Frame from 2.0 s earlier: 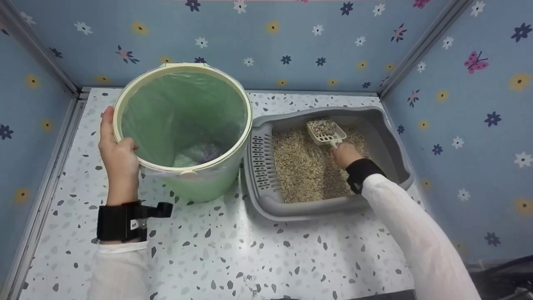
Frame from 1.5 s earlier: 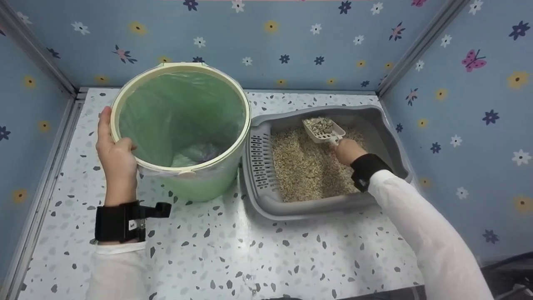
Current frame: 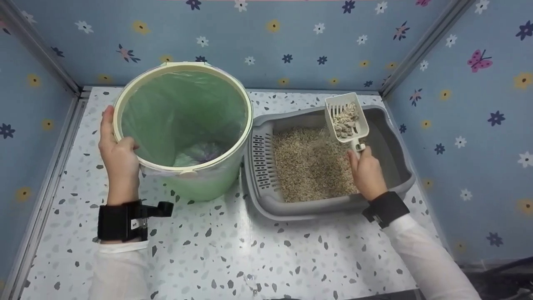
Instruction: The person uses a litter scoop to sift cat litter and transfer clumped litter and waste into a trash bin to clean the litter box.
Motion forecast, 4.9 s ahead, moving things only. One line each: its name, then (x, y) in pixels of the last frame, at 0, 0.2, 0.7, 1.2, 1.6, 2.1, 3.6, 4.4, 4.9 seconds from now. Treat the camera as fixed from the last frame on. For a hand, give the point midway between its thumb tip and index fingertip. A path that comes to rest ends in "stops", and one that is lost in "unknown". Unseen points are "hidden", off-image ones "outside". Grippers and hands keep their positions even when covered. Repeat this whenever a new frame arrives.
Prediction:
white slotted litter scoop: (347, 120) (348, 119) (339, 124) (338, 130) (332, 139) (328, 141) (308, 111) (235, 88) hidden
right hand: (348, 149) (347, 147) (350, 152) (351, 155) (342, 160) (340, 164) (331, 137) (274, 95) unknown

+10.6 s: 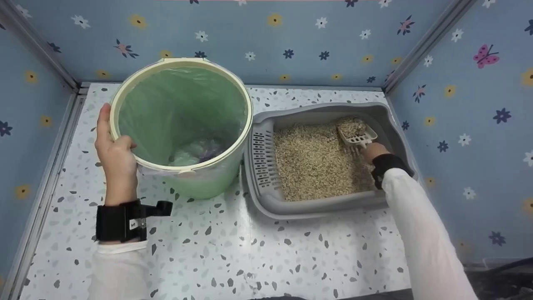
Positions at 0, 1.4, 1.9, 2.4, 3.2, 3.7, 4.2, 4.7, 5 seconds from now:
white slotted litter scoop: hidden (347, 133) (359, 127) (370, 120) (355, 127) (352, 130) (351, 133) (346, 139) (344, 139)

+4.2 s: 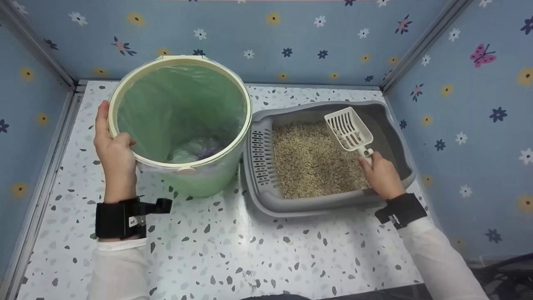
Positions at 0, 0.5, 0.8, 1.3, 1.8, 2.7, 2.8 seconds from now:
white slotted litter scoop: (350, 131) (344, 137) (343, 137) (343, 134) (338, 130) (293, 88) hidden
right hand: (358, 158) (352, 162) (352, 162) (357, 159) (355, 153) (324, 109) unknown

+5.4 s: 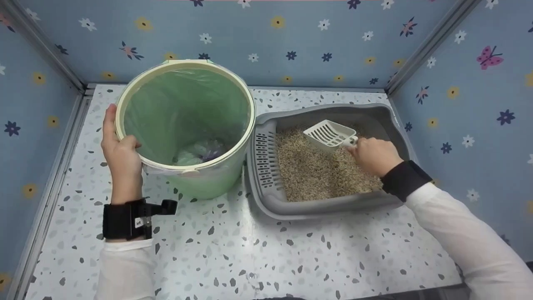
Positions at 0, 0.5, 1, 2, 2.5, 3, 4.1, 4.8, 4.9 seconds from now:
white slotted litter scoop: (331, 136) (341, 156) (338, 152) (332, 145) (330, 142) (337, 134) hidden (333, 130) (332, 130)
right hand: (350, 148) (357, 161) (351, 156) unknown

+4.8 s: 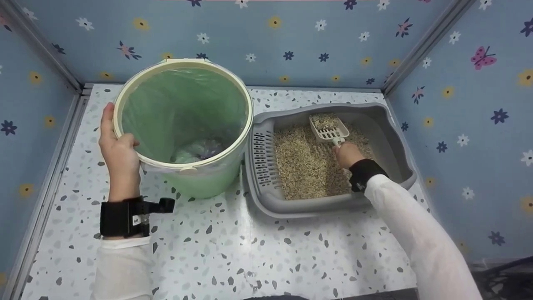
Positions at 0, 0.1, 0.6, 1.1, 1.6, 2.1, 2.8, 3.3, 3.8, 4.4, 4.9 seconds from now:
white slotted litter scoop: (330, 129) (329, 129) (328, 127) (327, 131) (341, 129) (352, 123) (342, 123) (336, 130) (330, 137) (328, 139) (332, 133)
right hand: (331, 148) (331, 147) (329, 144) (332, 153) (345, 156) (351, 152) (353, 152) (351, 155) (340, 162) (338, 165) (347, 159)

